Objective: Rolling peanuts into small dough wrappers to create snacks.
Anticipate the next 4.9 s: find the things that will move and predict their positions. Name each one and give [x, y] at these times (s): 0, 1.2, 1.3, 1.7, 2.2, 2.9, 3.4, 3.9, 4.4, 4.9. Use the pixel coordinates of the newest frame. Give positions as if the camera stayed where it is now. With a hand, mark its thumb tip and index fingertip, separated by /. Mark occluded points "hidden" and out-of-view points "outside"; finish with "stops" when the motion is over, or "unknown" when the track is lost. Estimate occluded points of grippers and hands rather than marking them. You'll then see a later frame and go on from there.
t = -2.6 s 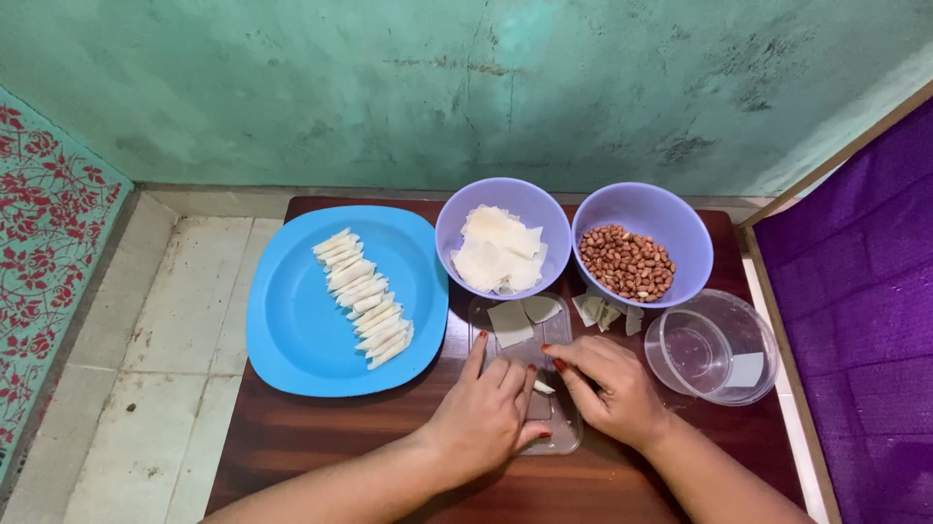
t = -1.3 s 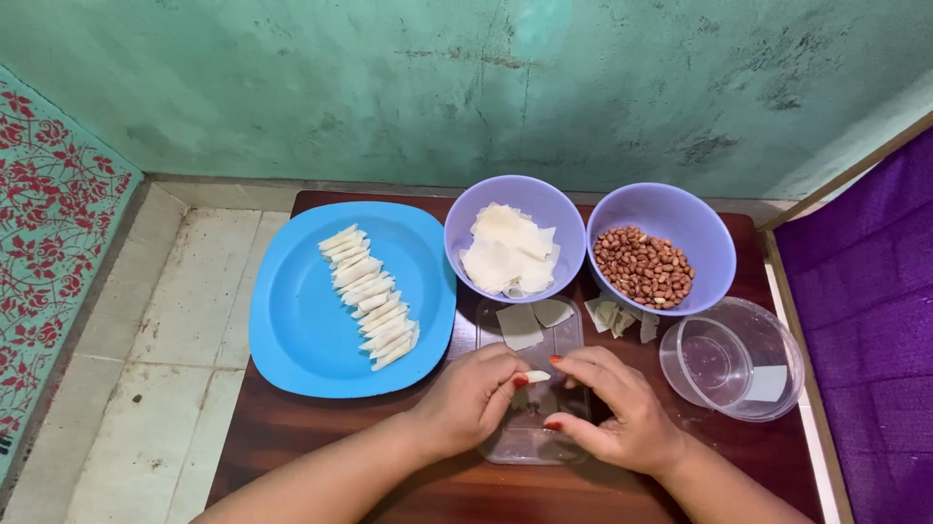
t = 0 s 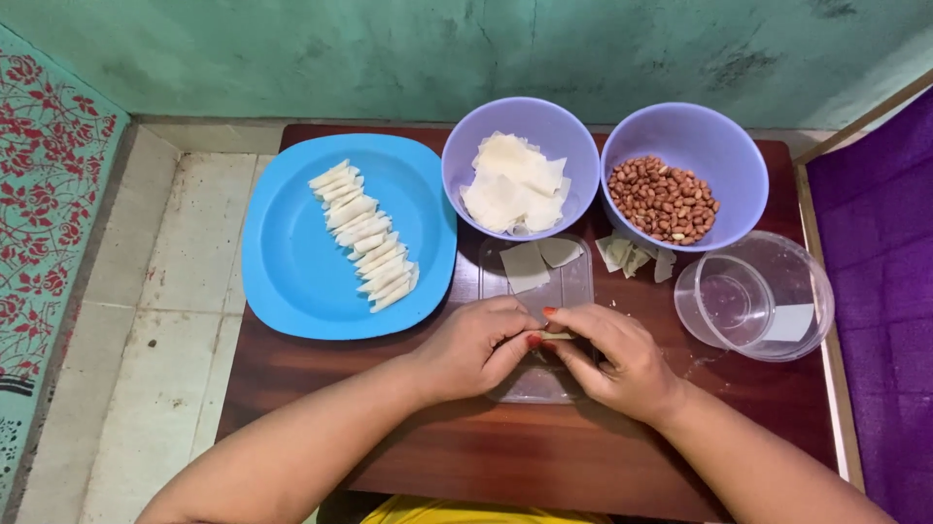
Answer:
small rolled dough snack: [554, 336] [555, 325] [556, 327] [551, 324] [552, 323] [522, 283] [357, 234] stops
left hand: [535, 335]/[543, 343] [541, 330]/[551, 320] [545, 332]/[554, 324] [550, 340]/[550, 316] [547, 333]/[553, 314] [507, 288]/[516, 274] [357, 236]/[355, 230] [377, 254]/[374, 248] [381, 261]/[379, 260] [385, 262]/[384, 221]
right hand: [546, 340]/[542, 313] [552, 331]/[553, 293] [551, 333]/[552, 293] [556, 329]/[557, 289] [556, 327]/[560, 290] [560, 331]/[560, 294] [558, 332]/[555, 303] [555, 333]/[551, 309] [554, 328]/[549, 306] [534, 356]/[526, 311]

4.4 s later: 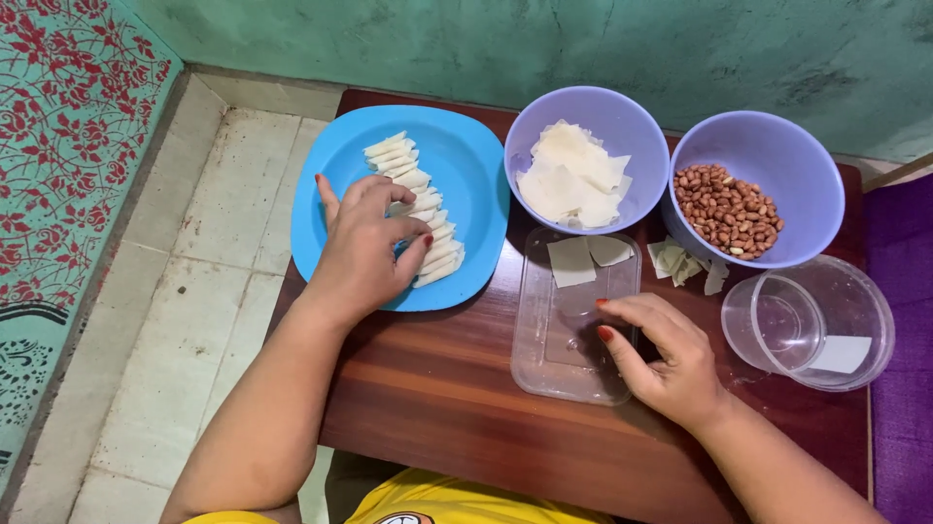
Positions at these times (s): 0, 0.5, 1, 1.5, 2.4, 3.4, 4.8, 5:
square dough wrapper: [571, 261] [571, 261] [571, 261] [568, 278] [585, 311] [594, 316] [566, 297] [562, 301]
left hand: [428, 236]/[425, 236] [439, 237]/[439, 196] [456, 254]/[436, 198] [536, 317]/[550, 283] [583, 373]/[576, 310] [581, 363]/[579, 313] [572, 398]/[574, 323] [571, 397]/[565, 331]
right hand: [599, 326]/[598, 304] [572, 352]/[567, 306] [570, 354]/[562, 296] [576, 343]/[568, 298] [624, 319]/[593, 293] [616, 300]/[617, 302] [564, 362]/[570, 290] [558, 373]/[567, 300]

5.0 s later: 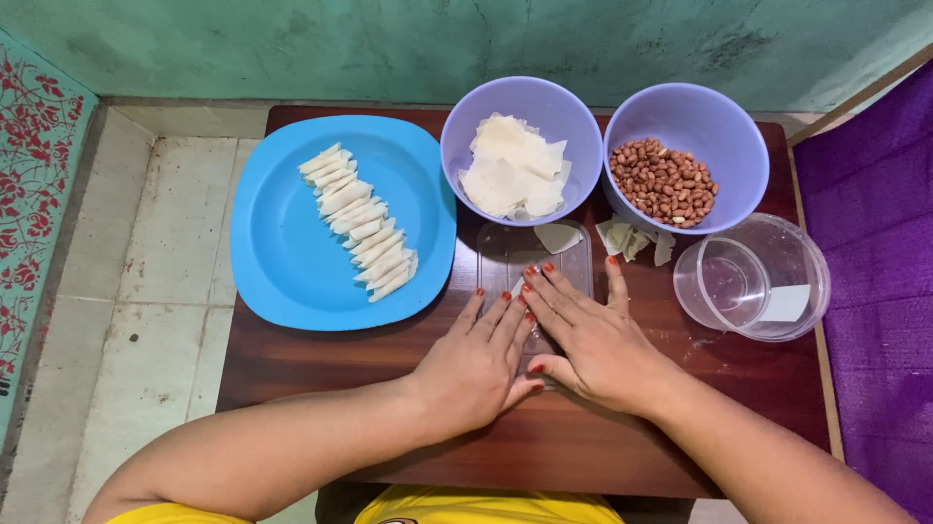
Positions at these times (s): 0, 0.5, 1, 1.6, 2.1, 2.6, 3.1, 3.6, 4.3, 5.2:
square dough wrapper: [522, 291] [525, 293] [532, 294] [532, 294] [532, 294] [532, 294] [532, 294] [532, 294] [532, 307] [532, 322]
left hand: [544, 385]/[529, 320] [545, 383]/[534, 326] [546, 385]/[535, 325] [546, 383]/[538, 329] [546, 385]/[537, 327] [544, 384]/[540, 326] [542, 384]/[537, 326] [543, 384]/[539, 326] [535, 352]/[535, 327] [529, 353]/[533, 343]
right hand: [529, 363]/[527, 290] [539, 344]/[529, 283] [539, 334]/[529, 277] [534, 341]/[519, 287] [544, 333]/[525, 283] [733, 229]/[718, 211] [714, 197]/[682, 197] [705, 190]/[691, 200] [549, 324]/[544, 321] [546, 337]/[545, 340]

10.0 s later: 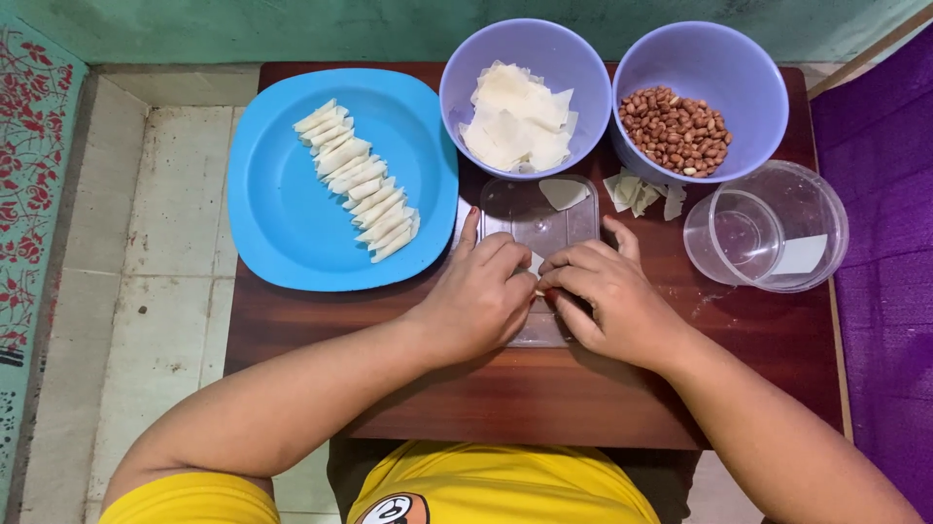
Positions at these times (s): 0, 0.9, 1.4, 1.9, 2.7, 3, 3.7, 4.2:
right hand: [553, 297]/[545, 290] [555, 301]/[548, 290] [549, 297]/[546, 288] [548, 295]/[547, 284] [541, 292]/[545, 280] [542, 288]/[547, 278] [556, 284]/[544, 268] [541, 288]/[546, 282]

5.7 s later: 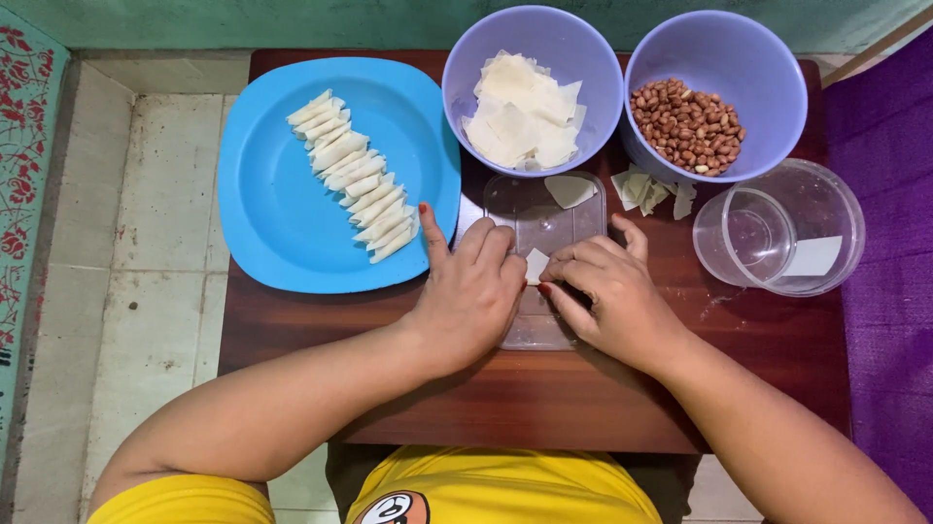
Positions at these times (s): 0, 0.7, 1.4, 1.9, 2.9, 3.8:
square dough wrapper: [535, 268] [538, 260] [538, 260] [539, 257] [567, 254] [579, 236]
left hand: [516, 272]/[510, 271] [534, 277]/[529, 274] [528, 268]/[526, 272] [531, 268]/[528, 267] [554, 256]/[559, 259] [572, 283]/[567, 236]
right hand: [545, 287]/[551, 280] [553, 285]/[549, 276] [546, 283]/[551, 278] [550, 275]/[550, 268] [579, 283]/[596, 197] [570, 235]/[570, 246]

